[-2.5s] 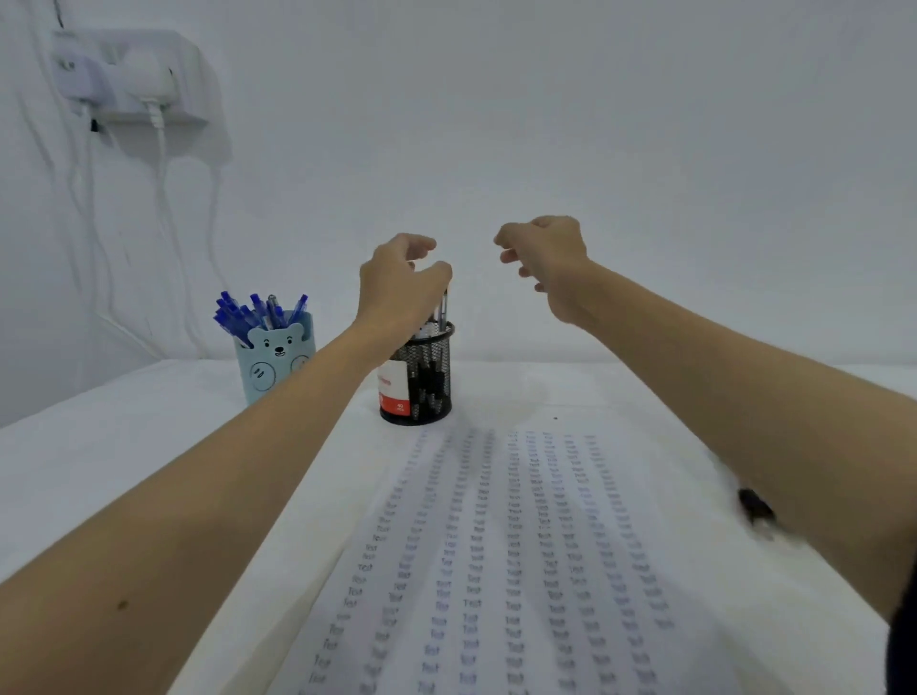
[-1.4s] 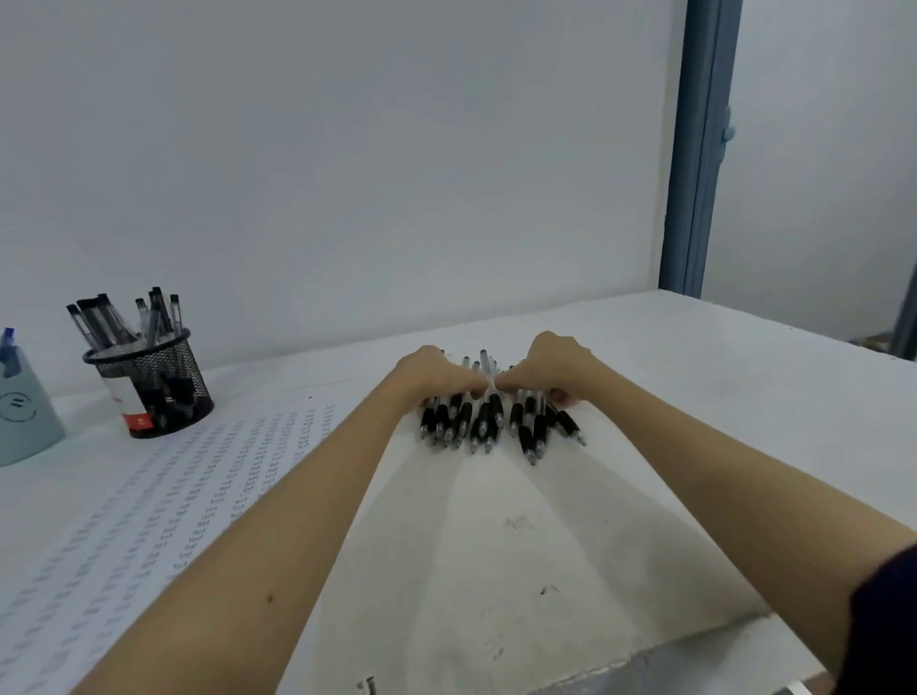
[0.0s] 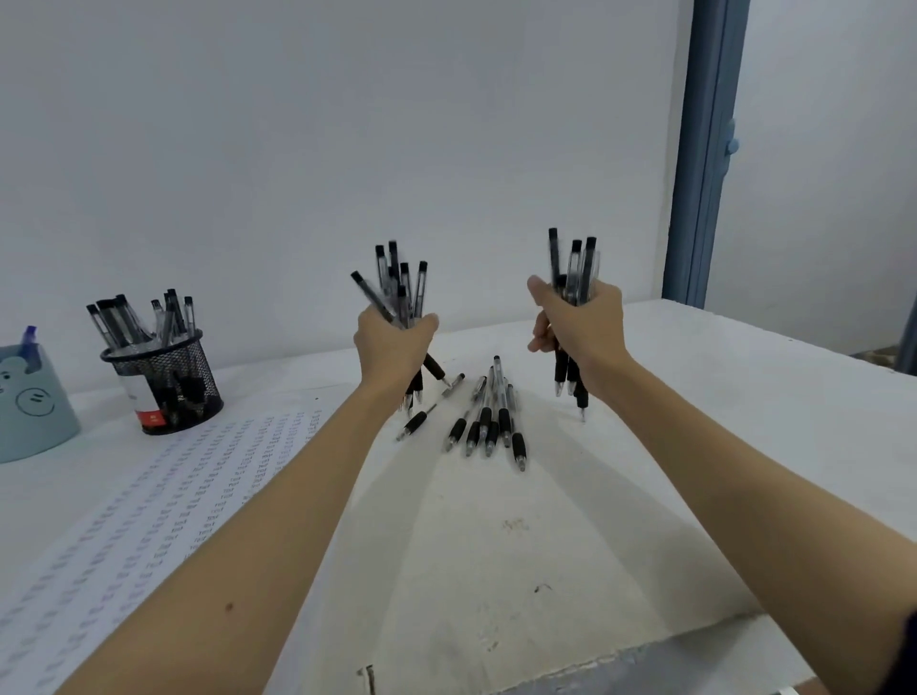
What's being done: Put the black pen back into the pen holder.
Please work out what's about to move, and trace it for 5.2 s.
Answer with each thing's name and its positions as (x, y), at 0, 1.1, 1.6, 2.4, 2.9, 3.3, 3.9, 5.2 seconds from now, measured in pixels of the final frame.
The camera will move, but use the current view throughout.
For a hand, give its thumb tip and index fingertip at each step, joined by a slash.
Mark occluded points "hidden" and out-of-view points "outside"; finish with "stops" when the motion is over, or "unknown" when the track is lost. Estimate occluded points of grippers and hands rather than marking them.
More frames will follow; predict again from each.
bunch of black pens: (400, 318) (358, 327) (77, 252) (122, 302) (131, 326) (145, 338) hidden hidden
bunch of black pens: (573, 315) (555, 325) (260, 245) (185, 280) (184, 300) (176, 315) hidden hidden
left hand: (431, 313)/(415, 315) (381, 296)/(367, 313) (106, 229)/(91, 235) (133, 278)/(99, 282) (123, 271)/(74, 262) (71, 243)/(112, 259) (125, 262)/(133, 252) (487, 410)/(470, 396)
right hand: (533, 284)/(542, 301) (520, 293)/(544, 321) (214, 234)/(224, 243) (151, 275)/(165, 278) (117, 242)/(178, 255) (161, 243)/(153, 270) (157, 285)/(145, 293) (489, 391)/(520, 389)

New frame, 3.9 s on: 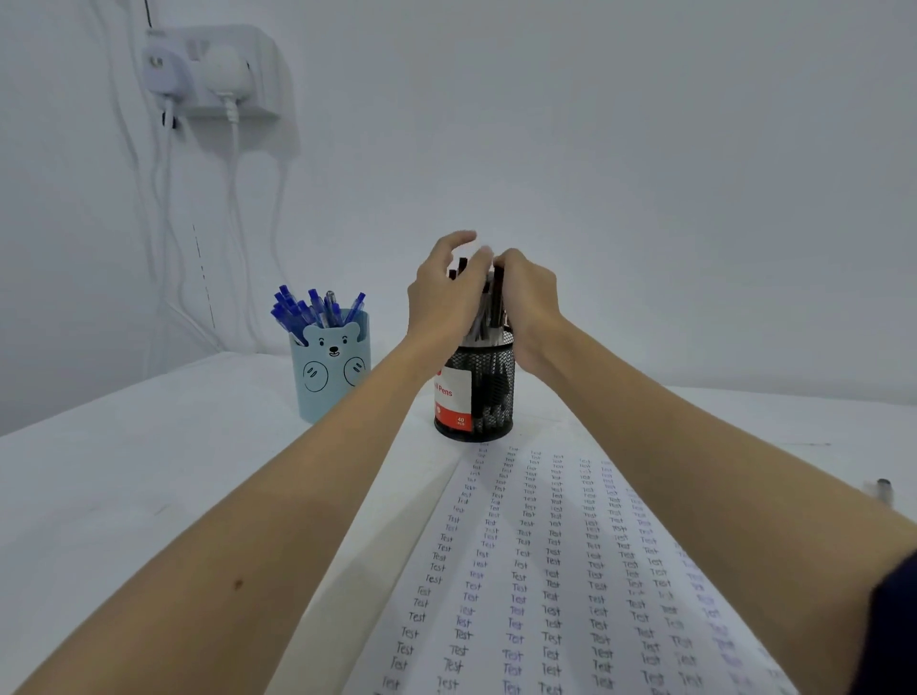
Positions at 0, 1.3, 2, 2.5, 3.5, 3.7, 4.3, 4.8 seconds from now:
small bunch of black pens: hidden outside outside outside outside (689, 316) (390, 257) (441, 278)
small bunch of black pens: hidden outside outside outside outside outside (557, 248) (526, 267)
left hand: (482, 241)/(481, 231) outside outside outside outside (729, 216)/(724, 271) (391, 204)/(389, 239) (471, 231)/(462, 255)
right hand: (496, 271)/(485, 279) outside outside outside outside (858, 235)/(893, 298) (538, 203)/(545, 236) (495, 252)/(492, 266)

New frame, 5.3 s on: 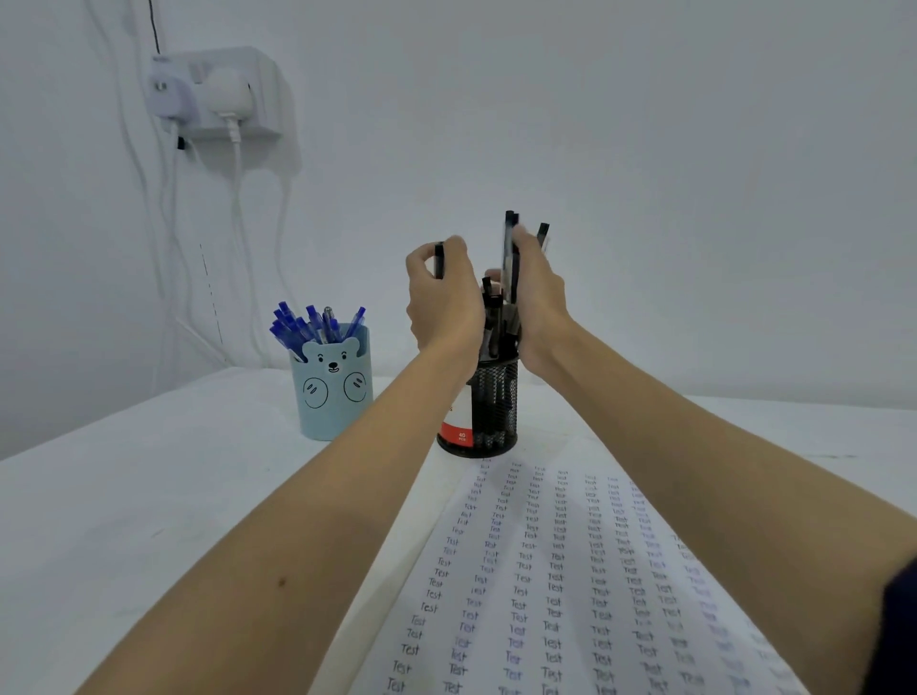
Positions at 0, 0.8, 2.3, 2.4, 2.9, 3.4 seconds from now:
small bunch of black pens: (447, 289) (448, 309) (464, 307) (465, 317) hidden hidden
small bunch of black pens: (516, 279) (512, 289) (504, 292) (494, 306) hidden hidden
left hand: (451, 237)/(451, 248) (479, 371)/(497, 345) (484, 244)/(492, 236) (480, 256)/(487, 251) (486, 275)/(499, 303) (487, 284)/(489, 248)
right hand: (507, 232)/(483, 275) (484, 347)/(466, 329) (520, 237)/(504, 232) (503, 256)/(489, 254) (494, 278)/(490, 290) (528, 276)/(531, 297)

